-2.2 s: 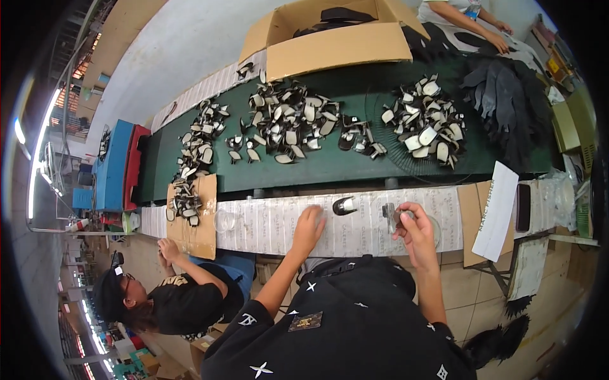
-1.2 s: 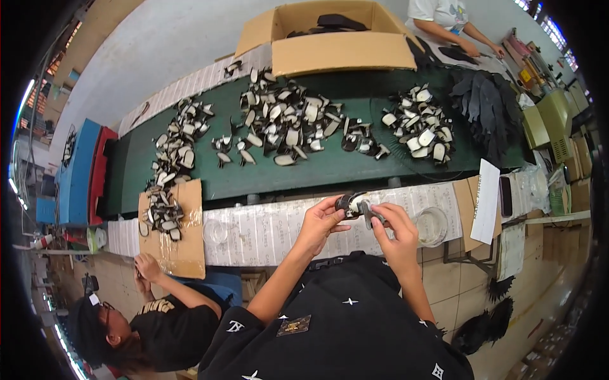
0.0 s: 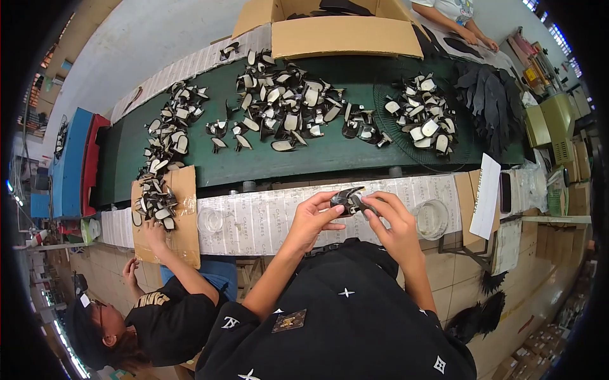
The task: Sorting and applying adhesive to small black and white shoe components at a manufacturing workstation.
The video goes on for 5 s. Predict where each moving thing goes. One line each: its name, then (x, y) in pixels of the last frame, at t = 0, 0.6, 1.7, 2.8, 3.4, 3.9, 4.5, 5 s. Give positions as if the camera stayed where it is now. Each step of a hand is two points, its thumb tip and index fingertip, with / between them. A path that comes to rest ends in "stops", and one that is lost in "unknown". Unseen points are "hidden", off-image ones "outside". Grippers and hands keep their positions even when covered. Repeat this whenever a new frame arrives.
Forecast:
small grey adhesive brush: (360, 203) (373, 194) (377, 194) (380, 201) (379, 205) (383, 204) (375, 207) (367, 205)
right hand: (370, 214)/(367, 200) (379, 204)/(379, 190) (381, 203)/(382, 190) (386, 209)/(386, 197) (382, 215)/(384, 201) (389, 212)/(393, 194) (384, 215)/(387, 200) (376, 215)/(376, 199)

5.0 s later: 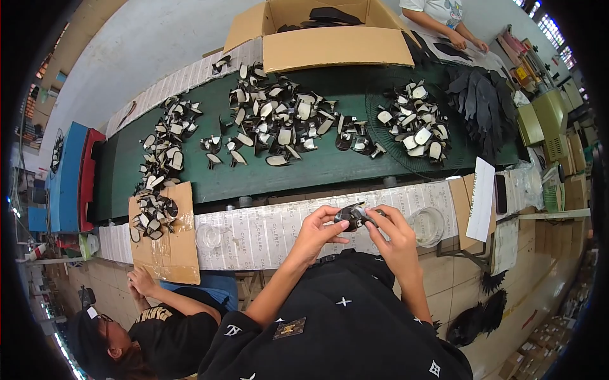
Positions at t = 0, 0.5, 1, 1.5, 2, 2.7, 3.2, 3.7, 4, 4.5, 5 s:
small grey adhesive brush: (363, 217) (377, 208) (441, 215) (412, 205) (398, 207) (377, 216) (357, 220) (362, 223) (366, 218) (356, 220) (370, 210)
black and white shoe heel: (276, 160) (276, 160) (276, 160) (276, 169) (288, 178) (341, 218) (342, 214) (343, 215) (345, 214) (344, 215) (350, 216)
left hand: (344, 222)/(344, 213) (347, 221)/(346, 212) (376, 134)/(367, 114) (277, 178)/(277, 171) (295, 186)/(289, 174) (335, 219)/(333, 201) (335, 218)/(336, 204) (335, 218)/(338, 205) (337, 220)/(337, 206) stops
right hand: (371, 226)/(371, 211) (386, 218)/(387, 203) (449, 219)/(450, 208) (424, 208)/(422, 198) (410, 208)/(407, 198) (389, 219)/(387, 206) (363, 231)/(363, 217) (373, 225)/(368, 213) (377, 223)/(376, 209) (364, 230)/(363, 216) (374, 222)/(377, 208)

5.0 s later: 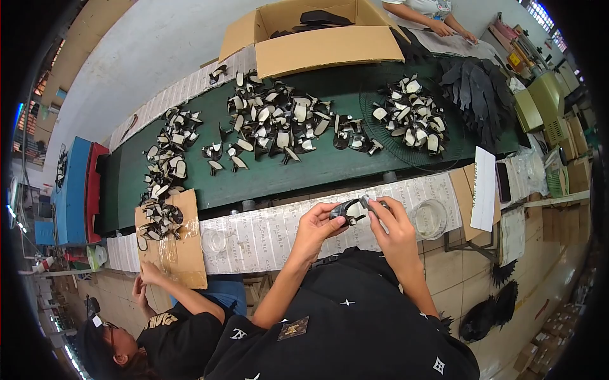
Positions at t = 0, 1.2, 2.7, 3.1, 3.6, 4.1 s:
small grey adhesive brush: (368, 205) (374, 208) (367, 212) (368, 212) (405, 207) (387, 233)
black and white shoe heel: (349, 212) (345, 211) (381, 239) (380, 238) (368, 227) (362, 223)
left hand: (341, 218)/(340, 207) (335, 211)/(337, 206) (364, 234)/(374, 220) (364, 236)/(369, 219) (364, 237)/(362, 215) (361, 236)/(360, 216)
right hand: (373, 217)/(375, 202) (381, 215)/(382, 201) (378, 210)/(370, 204) (377, 209)/(370, 203) (418, 211)/(414, 200) (398, 241)/(402, 228)

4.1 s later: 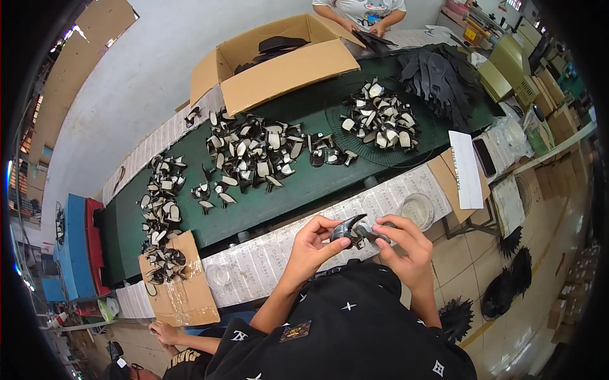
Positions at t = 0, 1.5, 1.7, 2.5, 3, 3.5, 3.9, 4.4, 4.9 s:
small grey adhesive brush: (367, 235) (412, 207) (389, 199) (377, 212) (382, 215) (373, 209) (352, 216) (332, 230) (328, 229)
black and white shoe heel: (348, 231) (366, 144) stops
black and white shoe heel: (296, 150) (293, 142) (280, 154) (315, 207) (335, 238) (321, 221) (305, 213) (313, 228) (314, 225)
left hand: (347, 243)/(342, 225) (295, 154)/(289, 145) (284, 162)/(279, 155) (319, 220)/(318, 215) (330, 251)/(326, 246) (317, 227)/(317, 216) (300, 219)/(302, 217) (312, 233)/(310, 225) (314, 232)/(312, 225)
right hand: (380, 240)/(380, 227) (426, 206)/(421, 200) (402, 195)/(397, 191) (390, 209)/(385, 204) (396, 212)/(391, 208) (387, 207)/(381, 202) (366, 217)/(362, 207) (345, 239)/(340, 225) (339, 239)/(335, 226)

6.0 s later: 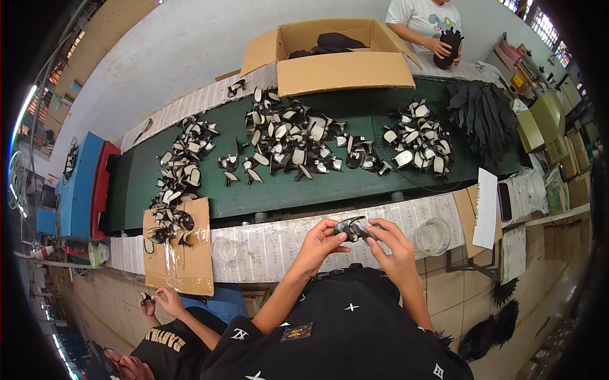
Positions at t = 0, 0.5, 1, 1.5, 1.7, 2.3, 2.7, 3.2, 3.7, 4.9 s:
small grey adhesive brush: (361, 230) (366, 225) (364, 229) (369, 224) (374, 223) (366, 232) (364, 231) (363, 233) (371, 229) (364, 221)
black and white shoe heel: (348, 228) (350, 227) (349, 228) (351, 228) (350, 229) (347, 228) (345, 228) (346, 230) (348, 229) (391, 196)
left hand: (343, 234)/(342, 227) (343, 234)/(341, 227) (342, 233)/(340, 227) (342, 234)/(341, 227) (341, 234)/(340, 228) (338, 230)/(340, 227) (337, 229)/(338, 228) (337, 229)/(340, 228) (337, 229)/(340, 228) (384, 189)/(385, 191)
right hand: (372, 241)/(370, 227) (372, 236)/(373, 221) (373, 237)/(373, 224) (372, 234)/(375, 221) (380, 232)/(383, 220) (375, 236)/(376, 223) (372, 238)/(372, 226) (372, 241)/(372, 228) (379, 238)/(381, 225) (374, 221)/(370, 215)

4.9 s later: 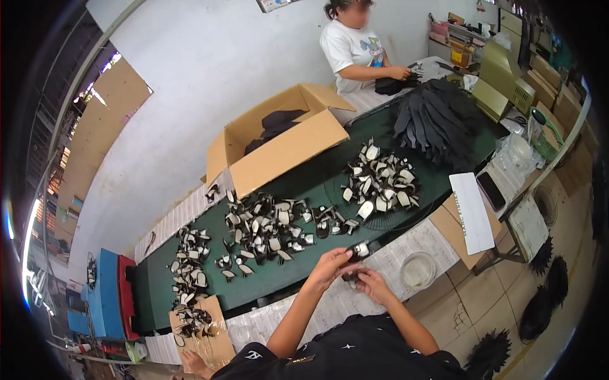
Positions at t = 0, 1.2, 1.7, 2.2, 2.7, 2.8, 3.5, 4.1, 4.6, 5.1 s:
small grey adhesive brush: (351, 277) (362, 275) (365, 272) (365, 271) (366, 271) (366, 272) (321, 300) (325, 297) (323, 291) (317, 293)
black and white shoe heel: (274, 244) (269, 250) (321, 298) (334, 297) (325, 302) (320, 300) (307, 297) stops
left hand: (347, 249)/(352, 249) (275, 250)/(271, 249) (324, 297)/(320, 295) (340, 298)/(340, 289) (327, 302)/(323, 288) (323, 301)/(320, 287) (311, 298)/(315, 289) stops
right hand: (361, 274)/(355, 270) (370, 270)/(363, 266) (373, 267)/(365, 263) (373, 267)/(366, 262) (375, 267)/(368, 263) (374, 268)/(367, 263) (331, 305)/(325, 296) (334, 297)/(328, 288) (333, 295)/(326, 286) (328, 298)/(321, 289)

